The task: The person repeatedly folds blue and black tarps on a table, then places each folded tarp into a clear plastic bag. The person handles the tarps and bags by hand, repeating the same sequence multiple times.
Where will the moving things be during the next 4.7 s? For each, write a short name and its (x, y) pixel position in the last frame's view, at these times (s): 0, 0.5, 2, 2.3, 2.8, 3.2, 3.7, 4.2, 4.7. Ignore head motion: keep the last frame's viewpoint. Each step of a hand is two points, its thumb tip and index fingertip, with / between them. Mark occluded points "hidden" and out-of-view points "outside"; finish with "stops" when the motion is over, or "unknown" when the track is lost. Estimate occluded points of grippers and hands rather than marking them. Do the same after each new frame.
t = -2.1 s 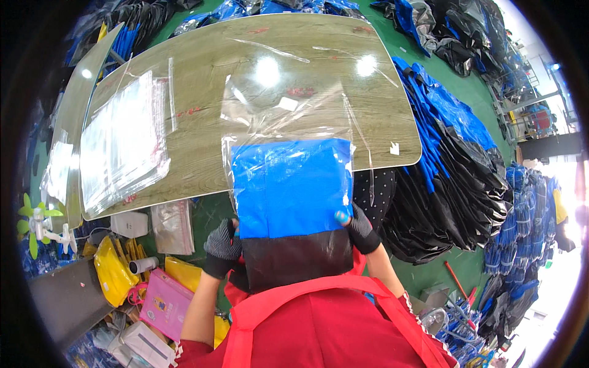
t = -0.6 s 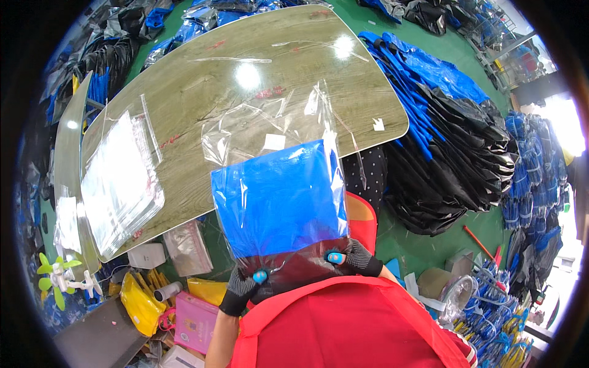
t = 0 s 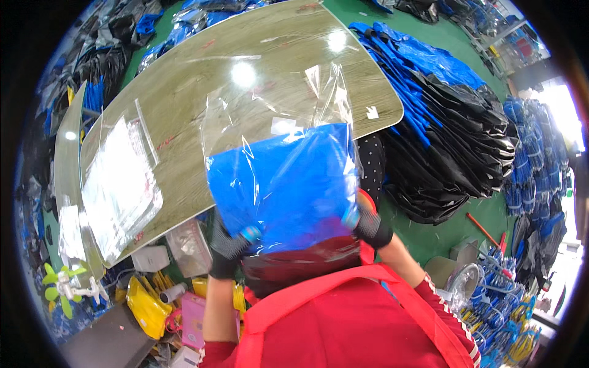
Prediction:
folded blue and black tarp: (289, 204) (271, 174) (236, 33) (224, 51) (275, 196) (279, 195) (275, 195) (271, 193) (271, 192)
clear plastic bag: (283, 179) (271, 174) (236, 33) (224, 23) (271, 183) (276, 185) (272, 181) stops
thin adhesive liner strip: hidden hidden hidden hidden hidden hidden (255, 98) (304, 58) (278, 58)
left hand: (249, 240)/(237, 209) (257, 248)/(259, 234) (128, 56)/(122, 43) (53, 83)/(79, 72) (194, 130)/(211, 127) (216, 138)/(216, 144) (200, 119)/(213, 116) (193, 119)/(207, 117) (199, 128)/(206, 123)
right hand: (327, 223)/(316, 200) (350, 201)/(328, 167) outside outside (312, 94)/(299, 101) (293, 109)/(302, 112) (220, 116)/(215, 113) (289, 34)/(278, 33) (252, 62)/(254, 61)

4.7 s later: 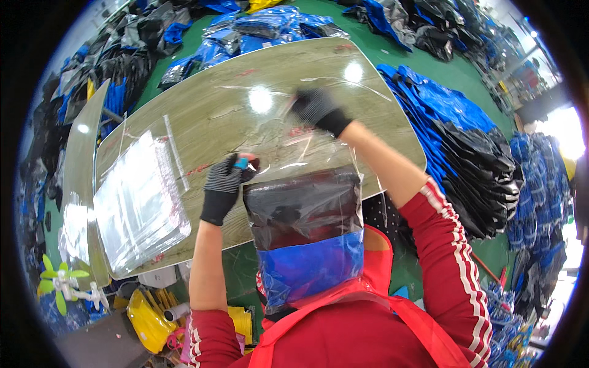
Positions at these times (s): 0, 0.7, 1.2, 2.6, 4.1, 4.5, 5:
clear plastic bag: (305, 224) (309, 236) (298, 236) hidden hidden hidden hidden
large blue and black tarp: (471, 134) (471, 134) (471, 134) (349, 167) (305, 186) (302, 172) (312, 165)
thin adhesive liner strip: (318, 101) (389, 98) (389, 98) (389, 98) (389, 98) (389, 98) hidden
left hand: (240, 164)/(246, 159) (226, 210)/(234, 201) (250, 207)/(235, 189) (250, 270)/(242, 252) (363, 164)/(358, 144) (302, 131)/(296, 104) (304, 152)/(299, 118)
right hand: (300, 106)/(301, 105) (372, 188)/(356, 181) (381, 164)/(378, 148) (478, 188)/(483, 191) (394, 148)/(389, 125) (404, 110)/(406, 106) (411, 72)/(416, 76)

